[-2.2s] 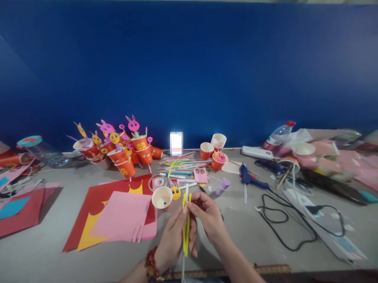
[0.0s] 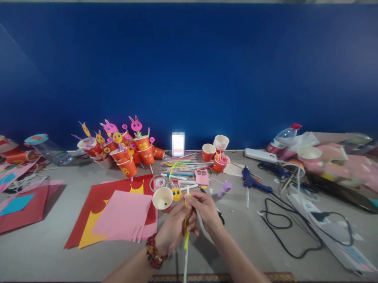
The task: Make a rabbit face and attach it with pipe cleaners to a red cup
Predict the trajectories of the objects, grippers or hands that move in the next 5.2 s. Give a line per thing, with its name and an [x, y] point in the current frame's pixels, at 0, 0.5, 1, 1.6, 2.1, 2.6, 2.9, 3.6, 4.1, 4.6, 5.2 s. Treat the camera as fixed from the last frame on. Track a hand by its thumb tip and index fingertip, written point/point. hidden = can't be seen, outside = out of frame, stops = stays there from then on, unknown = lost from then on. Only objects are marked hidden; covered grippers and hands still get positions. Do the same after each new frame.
white straw with yellow pipe cleaners: [187, 224] [189, 227] [182, 212] [154, 216] [138, 212] [139, 213] [155, 216] [187, 216] [185, 218] [185, 224] [180, 220]
roll of clear tape: [159, 183] [159, 183] [159, 183] [159, 183] [158, 182] [165, 167] [187, 190] [202, 218] [208, 225] [205, 228] [197, 225]
left hand: [193, 203]/[193, 213] [194, 210]/[195, 219] [188, 208]/[188, 220] [157, 210]/[157, 223] [141, 209]/[143, 224] [142, 210]/[147, 223] [160, 203]/[166, 210] [188, 216]/[189, 217] [189, 218]/[196, 226] [188, 224]/[196, 231] [183, 223]/[183, 222]
right hand: [184, 196]/[185, 202] [186, 202]/[185, 209] [181, 202]/[184, 213] [195, 157]/[188, 164] [161, 186]/[160, 185] [164, 171]/[165, 172] [196, 187]/[193, 189] [207, 221]/[200, 217] [218, 233]/[210, 232] [211, 234]/[201, 235] [198, 229]/[193, 228]

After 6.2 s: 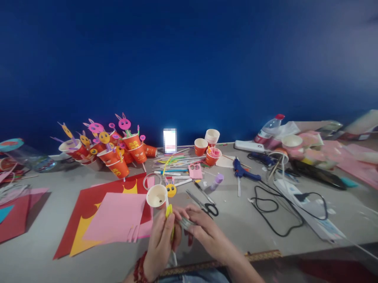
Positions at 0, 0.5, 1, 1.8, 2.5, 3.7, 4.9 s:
white straw with yellow pipe cleaners: [170, 219] [170, 225] [169, 226] [170, 226] [171, 228] [172, 229] [163, 210]
left hand: [173, 213]/[180, 218] [173, 208]/[178, 215] [172, 203]/[176, 213] [172, 203]/[176, 212] [174, 205]/[177, 214] [173, 206]/[179, 215] [169, 210]/[174, 208]
right hand: [189, 227]/[181, 228] [185, 221]/[179, 226] [189, 224]/[180, 229] [187, 221]/[180, 231] [186, 221]/[181, 230] [192, 215]/[181, 234] [186, 236]/[190, 234]

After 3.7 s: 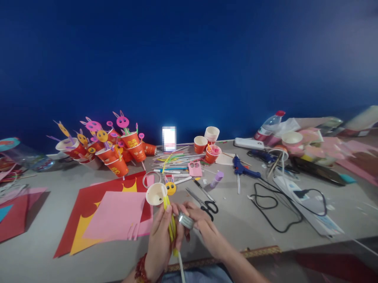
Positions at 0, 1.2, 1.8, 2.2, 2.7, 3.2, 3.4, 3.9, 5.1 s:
white straw with yellow pipe cleaners: [172, 227] [163, 208] [175, 216] [176, 215] [171, 216] [172, 216] [171, 215] [170, 214] [176, 211]
roll of clear tape: [186, 221] [188, 220] [191, 215] [191, 215] [193, 214] [197, 215] [197, 215] [200, 213] [195, 207]
left hand: [173, 205]/[179, 213] [168, 208]/[173, 206] [179, 221]/[182, 209] [180, 218]/[183, 211] [182, 216]/[178, 225] [183, 216]/[179, 223] [180, 214]/[178, 220] [176, 205]/[182, 215] [184, 209]/[181, 220]
right hand: [191, 214]/[181, 232] [185, 234]/[190, 232] [184, 226]/[190, 224] [183, 226]/[190, 222] [189, 223]/[196, 223] [193, 223]/[189, 220] [192, 222]/[190, 223] [191, 216]/[191, 219] [183, 206]/[183, 209]

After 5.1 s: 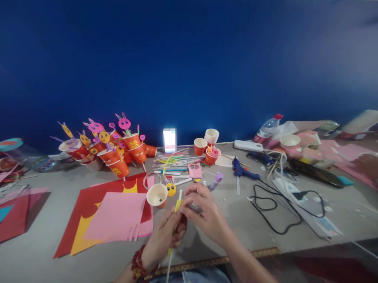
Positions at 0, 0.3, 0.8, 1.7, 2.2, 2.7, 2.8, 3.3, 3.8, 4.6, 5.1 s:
white straw with yellow pipe cleaners: [177, 211] [177, 211] [177, 211] [179, 212] [180, 212] [180, 210] [180, 210] [182, 215] [183, 212] [178, 211] [192, 225]
roll of clear tape: [195, 207] [195, 207] [195, 207] [195, 205] [197, 207] [196, 206] [196, 204] [195, 198] [199, 205] [193, 207] [189, 206]
left hand: [184, 209]/[181, 220] [184, 209]/[182, 219] [185, 210]/[182, 221] [185, 213]/[184, 225] [185, 213]/[188, 226] [184, 212]/[186, 228] [184, 212]/[185, 227] [186, 215]/[186, 228] [185, 214]/[188, 227] [179, 212]/[185, 225] [187, 225]/[189, 225]
right hand: [184, 206]/[183, 209] [186, 204]/[185, 208] [185, 204]/[185, 207] [185, 207]/[186, 208] [185, 205]/[188, 208] [186, 206]/[185, 201] [186, 206]/[183, 192] [191, 211]/[184, 213] [191, 207]/[191, 203] [190, 213]/[193, 212] [195, 203]/[189, 210]

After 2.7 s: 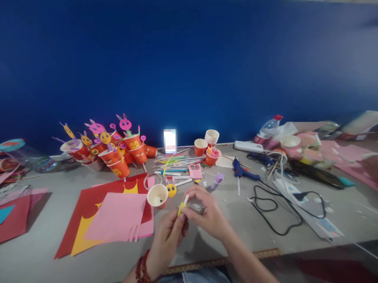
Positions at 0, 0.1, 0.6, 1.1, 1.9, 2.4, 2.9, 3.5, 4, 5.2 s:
white straw with yellow pipe cleaners: [180, 211] [180, 210] [182, 215] [183, 212] [179, 212] [192, 226] [192, 216] [187, 213] [183, 210] [175, 216]
roll of clear tape: [197, 206] [196, 204] [195, 198] [200, 205] [194, 208] [189, 206] [187, 201] [184, 213] [186, 230] [197, 218]
left hand: [184, 213]/[186, 229] [184, 213]/[185, 228] [186, 215]/[187, 229] [186, 214]/[188, 227] [180, 212]/[185, 225] [188, 225]/[190, 226] [185, 216]/[188, 216] [180, 222]/[185, 227] [184, 213]/[189, 222] [179, 213]/[180, 227]
right hand: [186, 207]/[186, 202] [187, 206]/[184, 192] [191, 211]/[184, 214] [192, 207]/[192, 203] [190, 213]/[193, 212] [195, 203]/[189, 210] [190, 206]/[189, 206] [188, 221]/[188, 220] [190, 249]/[192, 237] [202, 231]/[200, 221]

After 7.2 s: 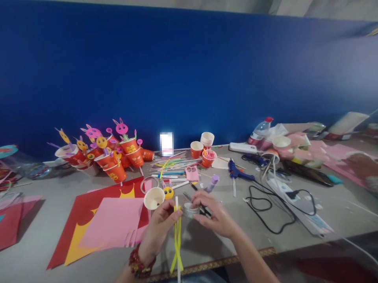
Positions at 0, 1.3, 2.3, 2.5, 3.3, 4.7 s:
white straw with yellow pipe cleaners: [178, 234] [179, 223] [177, 226] [175, 228] [178, 237] [170, 229]
roll of clear tape: [191, 209] [184, 195] [185, 198] [185, 199] [190, 199] [187, 209]
black-handled scissors: [203, 209] [205, 237] [209, 242] [214, 230] [201, 219] [201, 219]
left hand: [183, 209]/[180, 210] [178, 199]/[180, 200] [178, 203]/[179, 203] [177, 203]/[179, 203] [180, 213]/[183, 216] [181, 219]/[179, 209]
right hand: [194, 216]/[193, 211] [214, 253]/[210, 256] [216, 261]/[217, 256] [213, 239]/[223, 242] [201, 218]/[193, 211] [187, 221]/[187, 222]

